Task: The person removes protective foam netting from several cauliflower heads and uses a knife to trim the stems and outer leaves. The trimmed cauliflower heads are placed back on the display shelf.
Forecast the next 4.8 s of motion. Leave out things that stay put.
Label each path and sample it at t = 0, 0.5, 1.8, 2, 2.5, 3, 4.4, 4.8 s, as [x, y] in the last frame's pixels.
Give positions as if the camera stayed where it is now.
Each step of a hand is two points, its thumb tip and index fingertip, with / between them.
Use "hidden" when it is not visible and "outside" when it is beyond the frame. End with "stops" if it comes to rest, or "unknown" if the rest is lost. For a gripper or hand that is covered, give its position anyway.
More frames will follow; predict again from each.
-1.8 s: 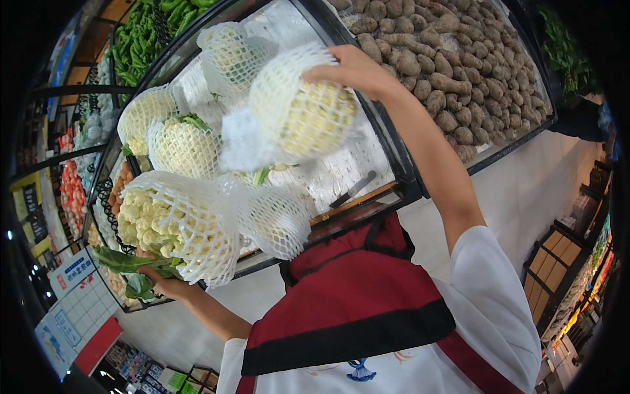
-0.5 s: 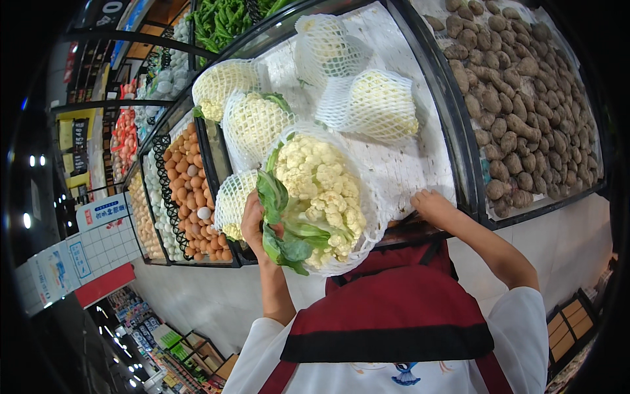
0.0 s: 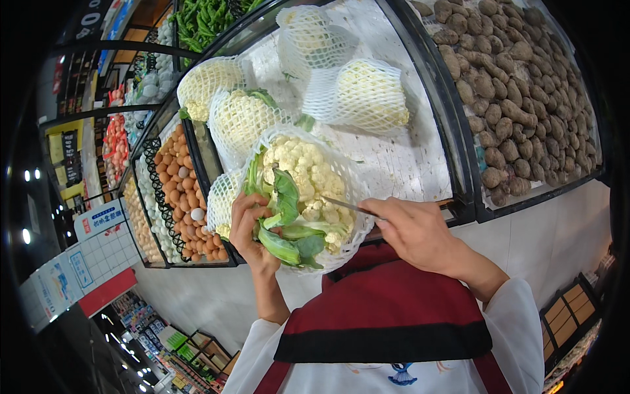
large leafy cauliflower in foam net: [303, 199] [307, 202] [313, 211] [311, 209] [310, 210] [312, 210] [312, 218] [317, 216]
small dark knife: [354, 208] [355, 214] [355, 211] [361, 210] [353, 215] [367, 207] [353, 198] [346, 199]
left hand: [284, 220]/[268, 214] [285, 226]/[268, 219] [281, 226]/[268, 222] [277, 224]/[265, 221] [275, 224]/[264, 222] [275, 225]/[265, 224] [272, 230]/[272, 229] [282, 229]/[277, 228]
right hand: [381, 220]/[369, 197] [386, 222]/[373, 208] [379, 218]/[369, 207] [380, 217]/[370, 205] [374, 222]/[367, 211] [385, 218]/[376, 205] [373, 208]/[365, 194] [365, 207]/[360, 196]

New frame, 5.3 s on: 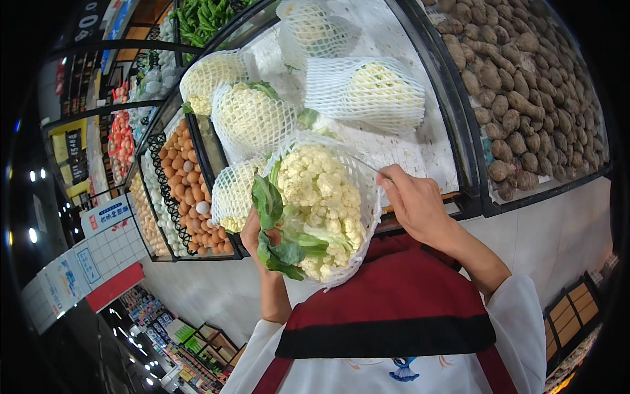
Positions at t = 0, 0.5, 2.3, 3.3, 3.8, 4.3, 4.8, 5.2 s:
large leafy cauliflower in foam net: [316, 207] [318, 210] [322, 195] [332, 176] [328, 179] [329, 178] [326, 177] [334, 184]
small dark knife: [372, 168] [356, 196] [377, 138] [376, 149] [357, 166] [353, 156] [337, 153] [394, 91]
small cauliflower floret: hidden hidden hidden hidden hidden hidden [355, 172] [392, 121]
left hand: [269, 222]/[274, 217] [272, 226]/[276, 220] [314, 231]/[310, 217] [334, 208]/[347, 197] [338, 213]/[350, 200] [337, 207]/[351, 192] [336, 204]/[349, 187] [326, 219]/[336, 204]
right hand: [383, 187]/[382, 180] [373, 202]/[369, 192] [381, 161]/[381, 166] [366, 167]/[378, 159] [366, 186]/[371, 169] [365, 179]/[371, 164] [358, 174]/[363, 159] [375, 139]/[387, 123]

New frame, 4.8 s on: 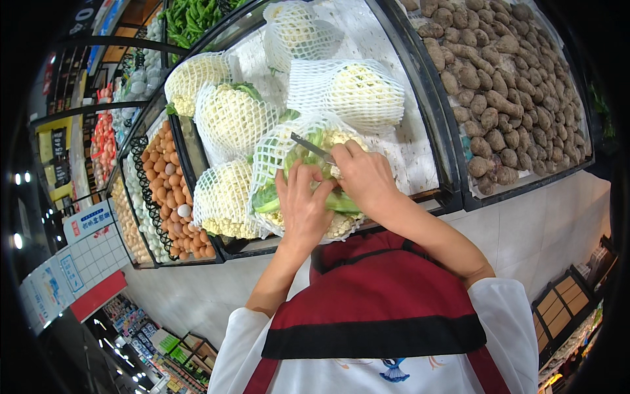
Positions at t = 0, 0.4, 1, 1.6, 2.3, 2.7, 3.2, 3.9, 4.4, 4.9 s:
large leafy cauliflower in foam net: [308, 175] [316, 182] [299, 206] [301, 208] [304, 210] stops
small dark knife: [319, 152] [375, 90] [347, 187] [354, 189] [357, 191] [361, 191] [358, 195] [356, 197] [353, 196] [362, 200]
small cauliflower floret: [336, 171] [373, 120] [301, 128] stops
left hand: [318, 202]/[330, 184] [308, 217]/[318, 201] [290, 246]/[300, 235] [293, 248]/[304, 239] [295, 252]/[307, 243] [293, 252]/[305, 244] [299, 252]/[301, 247] [291, 255]/[302, 249] stops
right hand: [340, 171]/[344, 157] [356, 135]/[368, 121] [368, 186]/[359, 178] [377, 196]/[369, 186] [376, 199]/[375, 190] [374, 199]/[377, 193] [377, 204]/[372, 194] [374, 204]/[374, 196] [376, 203]/[375, 195] [381, 204]/[378, 197]

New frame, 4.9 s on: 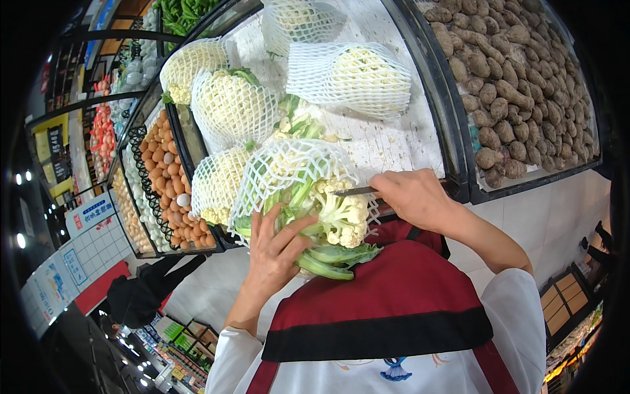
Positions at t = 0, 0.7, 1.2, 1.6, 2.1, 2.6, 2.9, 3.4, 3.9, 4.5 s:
large leafy cauliflower in foam net: [304, 205] [304, 205] [304, 204] [302, 206] [299, 205] [299, 199] [313, 174] [354, 150] [350, 144] [327, 156]
small dark knife: [364, 190] [362, 188] [363, 184] [373, 173] [328, 162] [346, 117] [386, 78] [400, 107] [395, 89] [369, 109]
left hand: [293, 247]/[302, 244] [300, 248]/[301, 243] [300, 248]/[301, 244] [292, 251]/[299, 246] [294, 249]/[296, 245] [275, 221]/[257, 228] [285, 193]/[252, 200] [352, 157]/[340, 154] [356, 145]/[337, 133] [323, 148]/[328, 123]
right hand: [385, 195]/[382, 187] [382, 192]/[376, 182] [382, 189]/[377, 180] [378, 186]/[383, 187] [335, 173]/[335, 175] [339, 147]/[335, 132] [370, 121]/[369, 105] [400, 118]/[397, 115] [393, 100]/[399, 97] [371, 120]/[365, 116]

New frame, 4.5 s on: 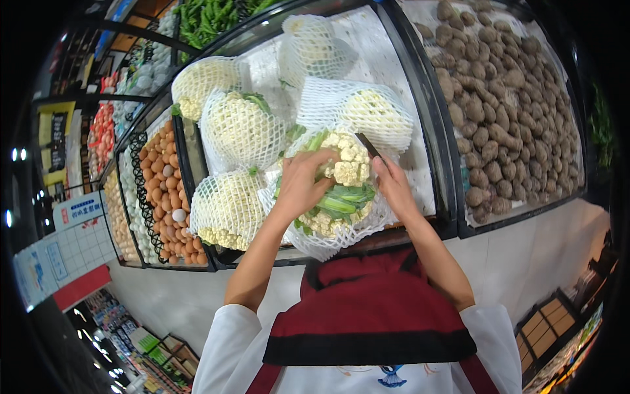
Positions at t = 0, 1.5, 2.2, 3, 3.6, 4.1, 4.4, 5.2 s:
small dark knife: [371, 149] [368, 183] [362, 179] [361, 181] [365, 180] [381, 179] [383, 178] [376, 154]
left hand: [326, 182]/[334, 159] [324, 195]/[346, 171] [318, 194]/[344, 169] [320, 192]/[340, 164] [319, 193]/[339, 166] [327, 184]/[339, 160] [333, 179]/[346, 161] [328, 175]/[332, 154]
right hand: [373, 159]/[367, 154] [384, 195]/[379, 181] [380, 193]/[375, 180] [369, 194]/[371, 182] [376, 193]/[374, 180] [388, 194]/[388, 185] [383, 184]/[381, 180] [373, 176]/[374, 164]

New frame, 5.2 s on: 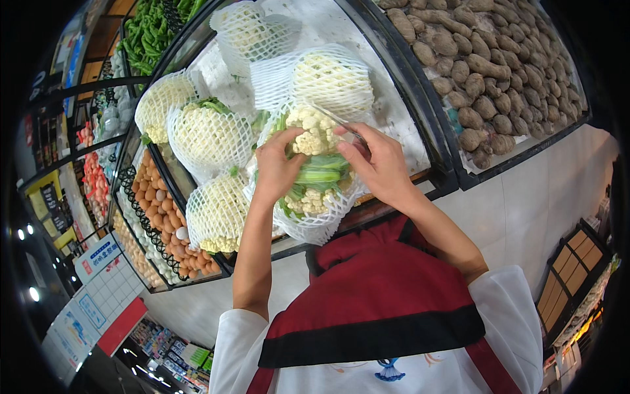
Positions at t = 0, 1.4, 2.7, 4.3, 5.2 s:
small dark knife: [340, 121] [338, 142] [328, 150] [353, 147] [357, 149]
right hand: [342, 146]/[341, 132] [357, 153]/[352, 145] [353, 163]/[350, 154] [365, 164]/[364, 153] [371, 160]/[369, 154]

